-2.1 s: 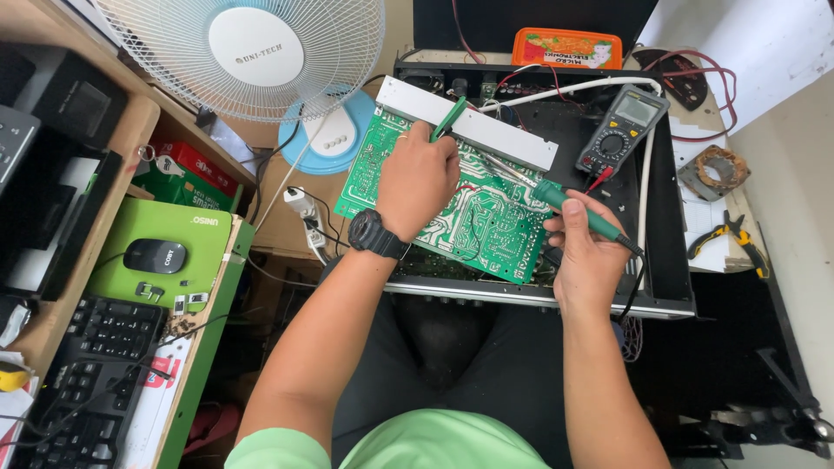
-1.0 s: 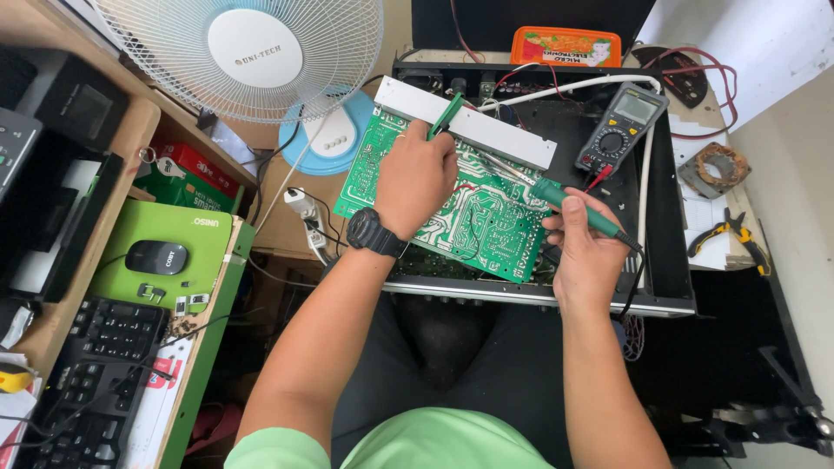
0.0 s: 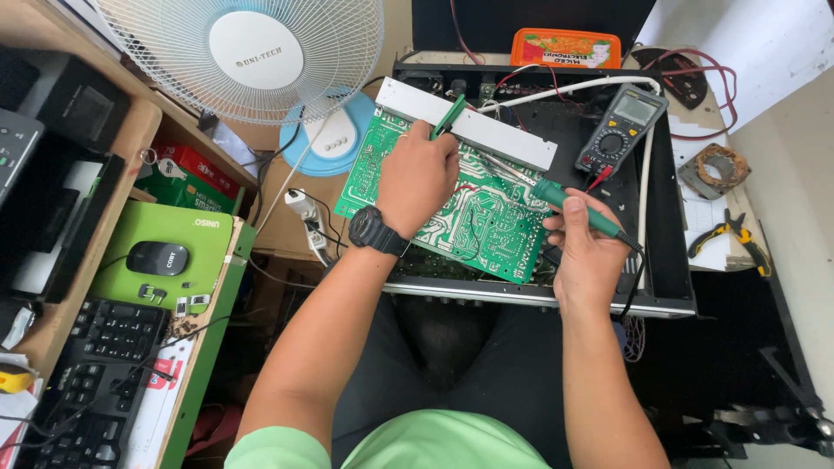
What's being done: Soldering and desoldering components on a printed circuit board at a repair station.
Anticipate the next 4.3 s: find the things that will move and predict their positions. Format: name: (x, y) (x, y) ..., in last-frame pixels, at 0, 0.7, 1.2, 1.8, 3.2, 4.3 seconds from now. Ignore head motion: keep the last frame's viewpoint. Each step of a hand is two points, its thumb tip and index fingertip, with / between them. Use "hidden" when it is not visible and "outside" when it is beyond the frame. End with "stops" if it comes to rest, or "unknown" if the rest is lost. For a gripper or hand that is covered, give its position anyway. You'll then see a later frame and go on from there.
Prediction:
green and silver desoldering pump: (440, 126) (443, 127) (448, 127) (449, 153) (396, 105) (417, 115)
left hand: (450, 161)/(447, 162) (454, 160)/(450, 162) (458, 160)/(454, 161) (456, 191)/(451, 193) (411, 117)/(398, 80) (436, 129)/(435, 103)

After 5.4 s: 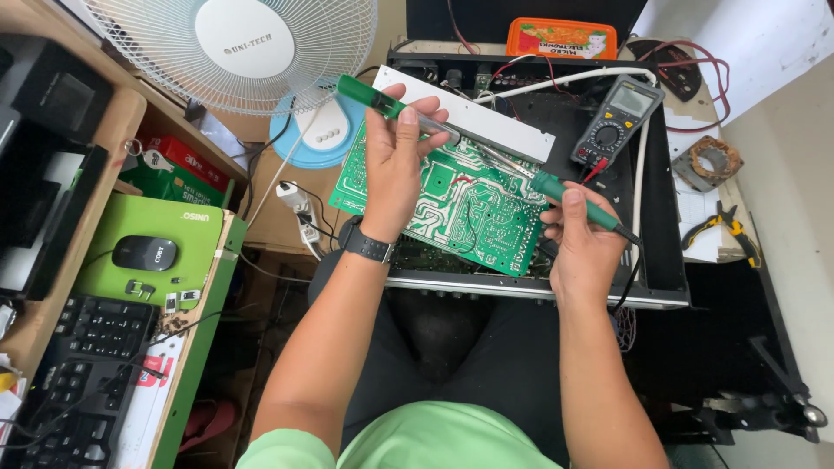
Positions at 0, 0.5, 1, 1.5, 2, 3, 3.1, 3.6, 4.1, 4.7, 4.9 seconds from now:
green and silver desoldering pump: (397, 111) (400, 114) (406, 116) (409, 116) (408, 117) (416, 114) (415, 114) (419, 115) (420, 115) (420, 115) (426, 121)
left hand: (404, 112)/(402, 91) (409, 116)/(409, 99) (415, 116)/(413, 101) (418, 118)/(413, 98) (418, 118)/(415, 100) (424, 119)/(424, 99) (425, 118)/(425, 99) (428, 120)/(429, 101) (429, 121)/(430, 102) (430, 121)/(432, 102) (440, 126)/(439, 107)

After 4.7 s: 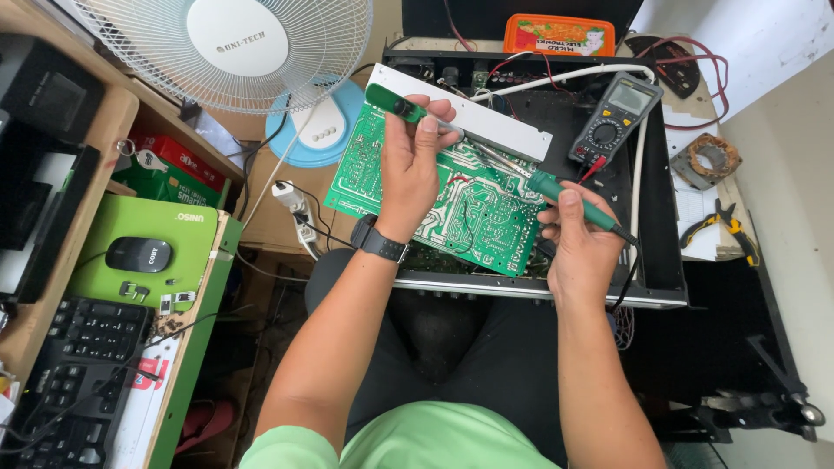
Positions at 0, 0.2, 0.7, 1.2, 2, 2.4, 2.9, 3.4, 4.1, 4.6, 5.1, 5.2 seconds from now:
green-handled soldering iron: (546, 186) (545, 187) (550, 187) (559, 191) (563, 195) (560, 196) (557, 196) (558, 197) (617, 197) (619, 194) (598, 209) (595, 209)
green and silver desoldering pump: (416, 113) (422, 119) (443, 129) (352, 95) (404, 196) (441, 245) (441, 235) (433, 223) (422, 220) (401, 211) (382, 187) (384, 181)
left hand: (426, 119)/(427, 100) (436, 124)/(435, 105) (459, 137)/(458, 119) (359, 93)/(365, 74) (345, 138)/(401, 218) (431, 185)/(437, 268) (435, 196)/(449, 252) (421, 189)/(444, 240) (416, 196)/(430, 236) (386, 183)/(412, 227) (356, 167)/(401, 182) (366, 163)/(404, 171)
right hand: (568, 191)/(565, 184) (568, 191)/(566, 184) (574, 192)/(570, 186) (589, 193)/(577, 190) (599, 194)/(582, 196) (595, 197)/(578, 199) (595, 195)/(577, 200) (596, 195)/(575, 199) (664, 200)/(645, 202) (663, 193)/(645, 198) (638, 209)/(617, 209) (632, 209)/(613, 209)

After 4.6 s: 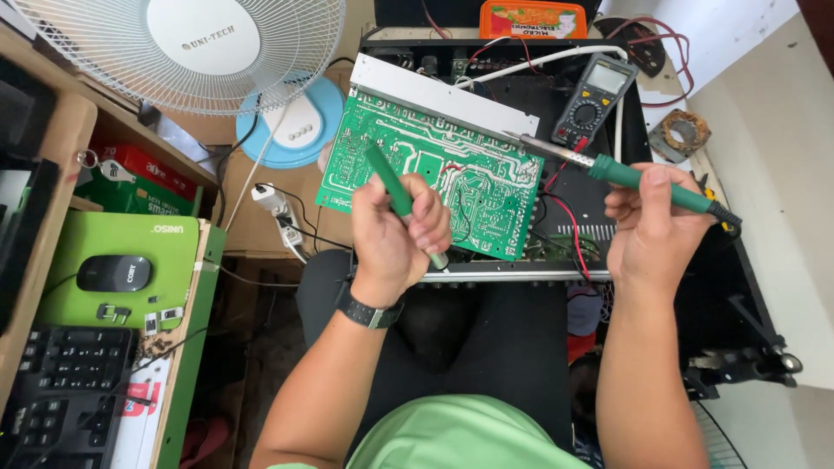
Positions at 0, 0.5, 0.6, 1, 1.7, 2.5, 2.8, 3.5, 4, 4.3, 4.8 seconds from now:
green-handled soldering iron: (614, 172) (591, 189) (587, 189) (581, 187) (582, 190) (581, 185) (584, 182) (748, 161) (792, 151) (761, 134) (757, 133)
green and silver desoldering pump: (404, 205) (381, 182) (382, 175) (383, 125) (394, 128) (373, 142) (347, 146) (406, 176) (408, 199) (423, 200) (442, 197)
left hand: (386, 176)/(416, 220) (352, 162)/(400, 175) (363, 157)/(401, 163) (389, 125)/(387, 104) (370, 117)/(412, 127) (351, 117)/(389, 133) (327, 124)/(360, 128) (438, 176)/(432, 186) (445, 204)/(432, 208) (457, 210)/(449, 214) (473, 211)/(467, 212)
right hand: (658, 168)/(639, 174) (630, 185)/(608, 187) (624, 186)/(604, 188) (617, 185)/(596, 189) (617, 187)/(597, 191) (621, 183)/(603, 189) (621, 177)/(602, 185) (789, 162)/(795, 174) (779, 134)/(793, 145) (761, 114)/(759, 146) (747, 113)/(749, 145)

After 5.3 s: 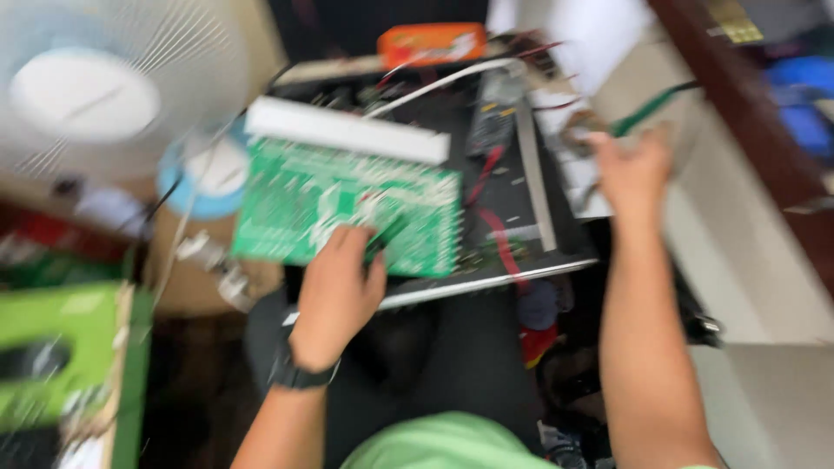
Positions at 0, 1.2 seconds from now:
green and silver desoldering pump: (380, 240) (300, 253)
left hand: (378, 258)/(374, 234) (328, 247)/(319, 227)
right hand: (598, 137)/(645, 122) (383, 205)/(390, 205)

